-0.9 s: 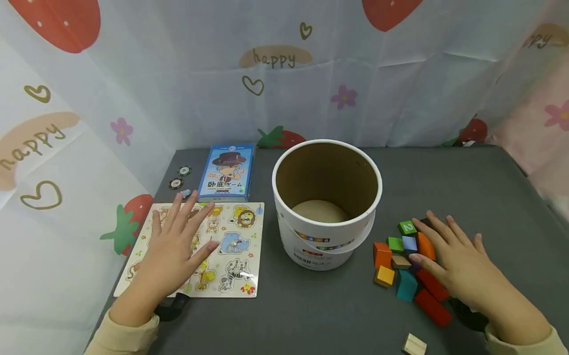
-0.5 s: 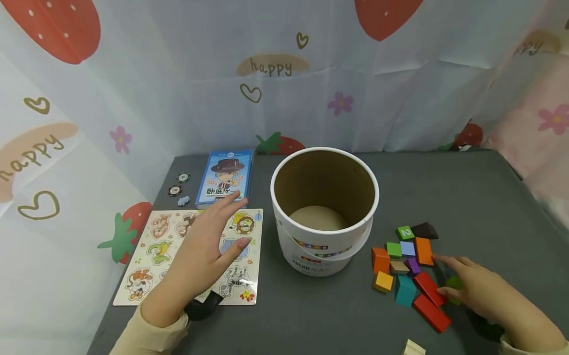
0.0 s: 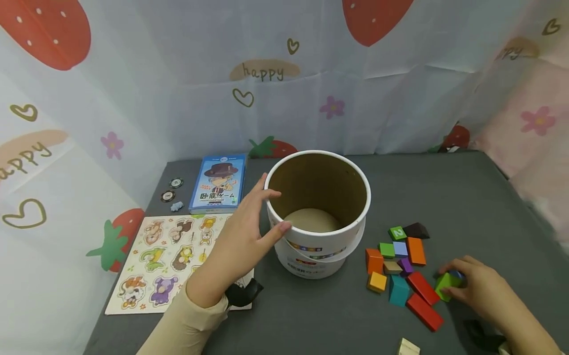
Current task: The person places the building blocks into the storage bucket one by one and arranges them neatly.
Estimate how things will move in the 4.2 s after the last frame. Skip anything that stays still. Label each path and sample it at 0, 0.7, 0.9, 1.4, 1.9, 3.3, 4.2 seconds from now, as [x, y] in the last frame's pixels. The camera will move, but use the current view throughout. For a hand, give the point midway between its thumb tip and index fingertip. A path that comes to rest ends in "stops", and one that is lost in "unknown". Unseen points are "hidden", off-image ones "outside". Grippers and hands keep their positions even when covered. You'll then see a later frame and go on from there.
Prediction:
small blue block: hidden [409, 206] [368, 187] [328, 188] hidden hidden hidden
right hand: [425, 278] [392, 208] [358, 192] [324, 189] [331, 194] [368, 250] [354, 202]

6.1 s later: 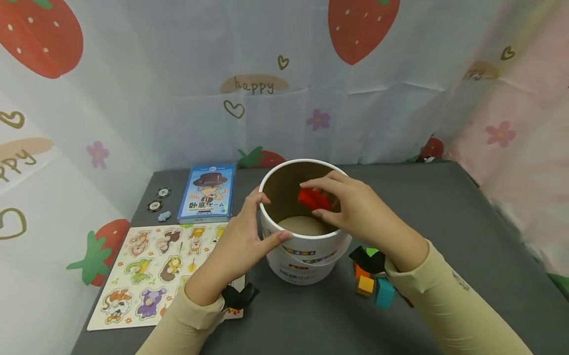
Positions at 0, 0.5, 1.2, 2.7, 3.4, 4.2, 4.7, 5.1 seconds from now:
lime green triangular block: [428, 292] [428, 292] [428, 292] [316, 203] [321, 231] stops
black triangular block: [402, 232] [402, 232] [402, 232] hidden hidden [401, 230] [406, 228] [401, 199]
right hand: [305, 201] [343, 197] [406, 263] [305, 207] [361, 185] [383, 227] [389, 228] [388, 199]

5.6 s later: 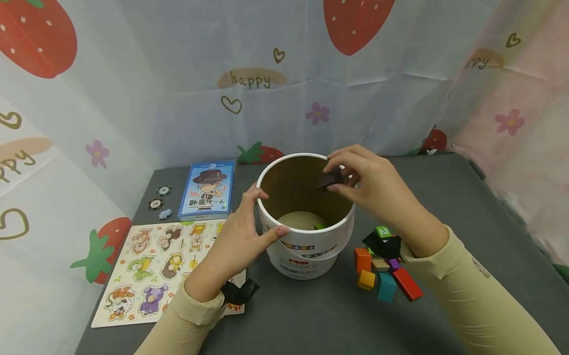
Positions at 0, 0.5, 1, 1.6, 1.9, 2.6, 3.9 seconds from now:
black triangular block: [331, 178] [310, 201] [291, 222] stops
long red block: [408, 284] [408, 284] [408, 284] [405, 282] [408, 282] [412, 251] hidden
right hand: [324, 182] [304, 201] [373, 240] [385, 276] [390, 275] [406, 240] [305, 201]

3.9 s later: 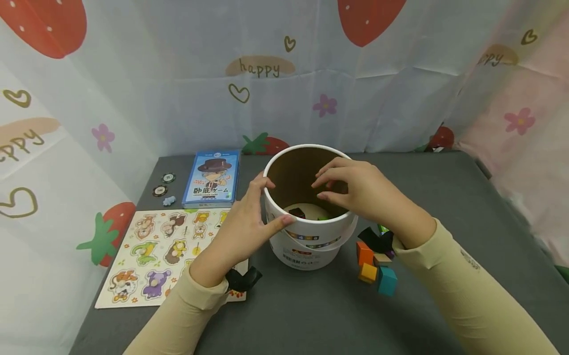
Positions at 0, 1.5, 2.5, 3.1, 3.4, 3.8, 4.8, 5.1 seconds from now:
teal block: [387, 281] [390, 287] [363, 180] [301, 211] stops
yellow number cube: [368, 273] [368, 273] [368, 273] [368, 273] [368, 273] [368, 273] [385, 232] [380, 190]
right hand: [312, 193] [369, 282] [346, 190] [305, 194] [327, 190] [355, 246] [367, 231] [362, 194]

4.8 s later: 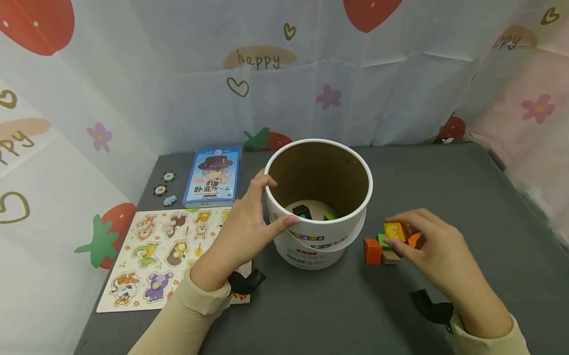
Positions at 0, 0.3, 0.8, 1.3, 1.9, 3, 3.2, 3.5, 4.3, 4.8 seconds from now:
yellow number cube: [395, 232] [389, 187] [327, 179] [321, 220] hidden hidden hidden hidden hidden hidden
orange rectangular block: [414, 240] [414, 240] hidden hidden [414, 240] [418, 242] [425, 234] [427, 183] [322, 189] hidden
right hand: [375, 230] [369, 192] [314, 184] [341, 180] [400, 234] [396, 237] [402, 227] [403, 189] [311, 196] [331, 172]

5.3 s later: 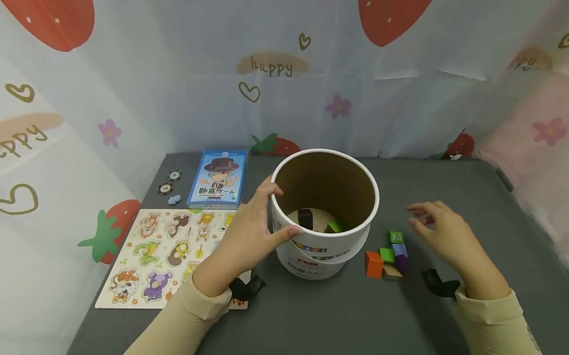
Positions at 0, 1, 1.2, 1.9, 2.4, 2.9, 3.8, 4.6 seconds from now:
green cube with number 2: [397, 238] [398, 240] [398, 240] [406, 185] [337, 191] hidden hidden hidden
purple block: [402, 263] [402, 263] [402, 263] [402, 263] [402, 263] [402, 263] [404, 267] [379, 192]
right hand: [394, 212] [378, 238] [378, 239] [386, 185] [323, 195] [377, 196] [384, 261] [363, 193]

